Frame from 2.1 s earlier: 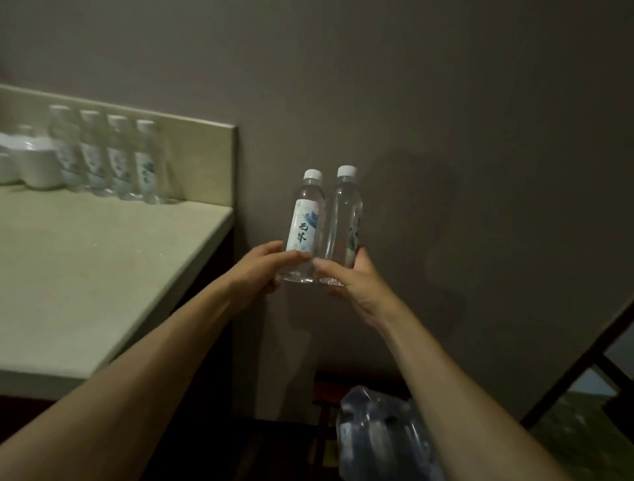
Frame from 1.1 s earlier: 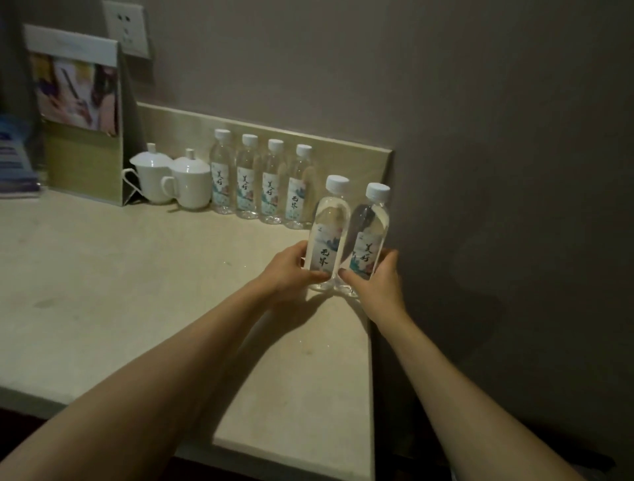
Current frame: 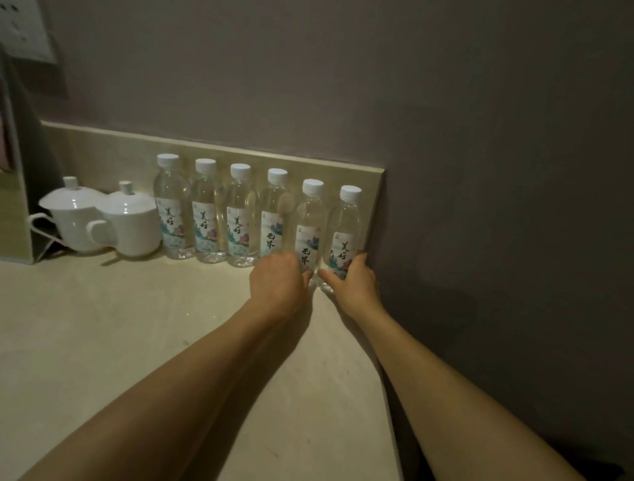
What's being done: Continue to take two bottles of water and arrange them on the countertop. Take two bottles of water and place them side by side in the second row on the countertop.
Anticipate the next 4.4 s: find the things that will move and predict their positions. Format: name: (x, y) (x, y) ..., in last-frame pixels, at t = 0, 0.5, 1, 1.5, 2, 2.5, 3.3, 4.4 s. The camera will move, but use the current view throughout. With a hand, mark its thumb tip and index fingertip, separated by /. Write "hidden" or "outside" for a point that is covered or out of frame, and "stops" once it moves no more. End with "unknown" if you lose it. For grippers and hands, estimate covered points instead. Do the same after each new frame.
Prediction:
left hand: (311, 268)/(293, 264) (306, 260)/(293, 261) (304, 260)/(294, 259) (304, 261)/(292, 259) (302, 261)/(296, 262) (358, 265)/(347, 272) outside/(604, 441) outside
right hand: (318, 269)/(349, 259) (317, 258)/(351, 247) (319, 256)/(356, 242) (319, 254)/(358, 240) (318, 256)/(346, 254) (366, 263)/(384, 261) outside outside

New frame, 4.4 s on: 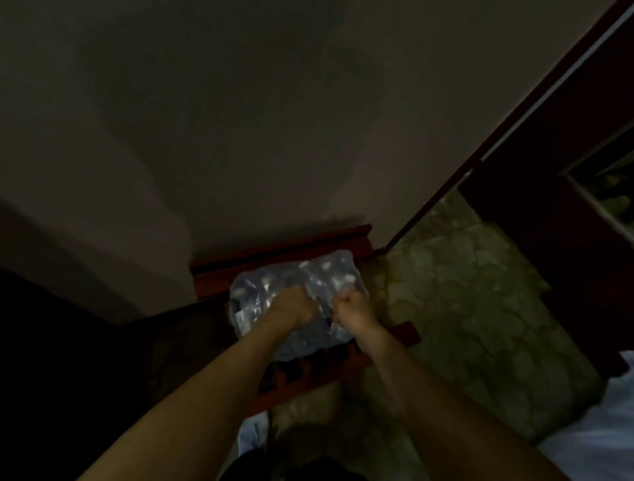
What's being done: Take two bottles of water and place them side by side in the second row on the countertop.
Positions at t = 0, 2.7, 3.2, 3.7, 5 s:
clear water bottle with white cap: hidden hidden hidden (297, 310) (273, 329)
clear water bottle with white cap: hidden hidden (318, 318) (323, 311) (304, 302)

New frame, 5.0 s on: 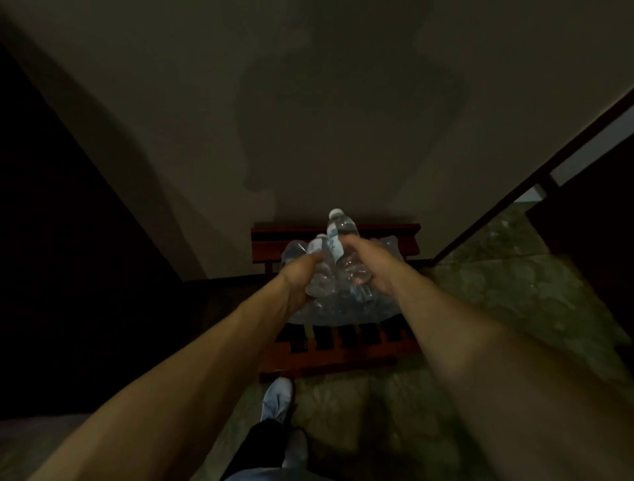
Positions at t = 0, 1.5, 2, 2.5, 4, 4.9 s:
clear water bottle with white cap: (319, 266) hidden hidden outside hidden hidden

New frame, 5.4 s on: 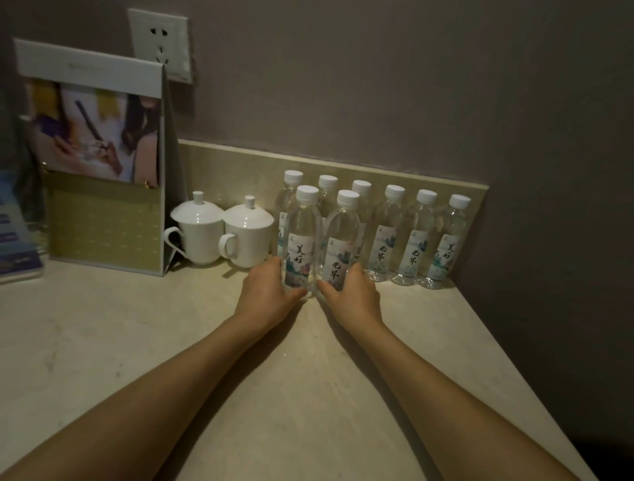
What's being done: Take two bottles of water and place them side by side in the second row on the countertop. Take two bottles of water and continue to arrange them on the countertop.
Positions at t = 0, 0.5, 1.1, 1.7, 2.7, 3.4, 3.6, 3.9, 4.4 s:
clear water bottle with white cap: (301, 242) (305, 237) (305, 234) (302, 236) (346, 258) hidden hidden hidden hidden
clear water bottle with white cap: (340, 247) (342, 240) (340, 240) (338, 240) (384, 261) hidden hidden hidden hidden
left hand: (309, 286)/(295, 261) (310, 277)/(290, 259) (309, 274)/(290, 256) (309, 274)/(289, 256) (509, 324)/(494, 356) outside outside outside outside
right hand: (319, 278)/(346, 269) (321, 270)/(348, 260) (320, 269)/(351, 255) (320, 269)/(353, 258) (550, 321)/(543, 321) outside outside outside outside

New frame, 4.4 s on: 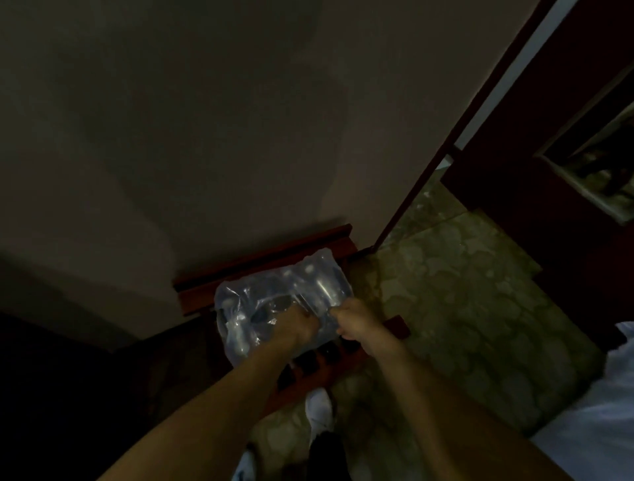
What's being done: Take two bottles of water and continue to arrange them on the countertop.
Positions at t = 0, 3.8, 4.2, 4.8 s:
left hand: (311, 315)/(314, 329) (291, 299)/(282, 314) (281, 283)/(279, 299) (277, 284)/(267, 300)
right hand: (331, 308)/(334, 307) (296, 317)/(298, 320) (288, 297)/(290, 301) (282, 295)/(296, 295)

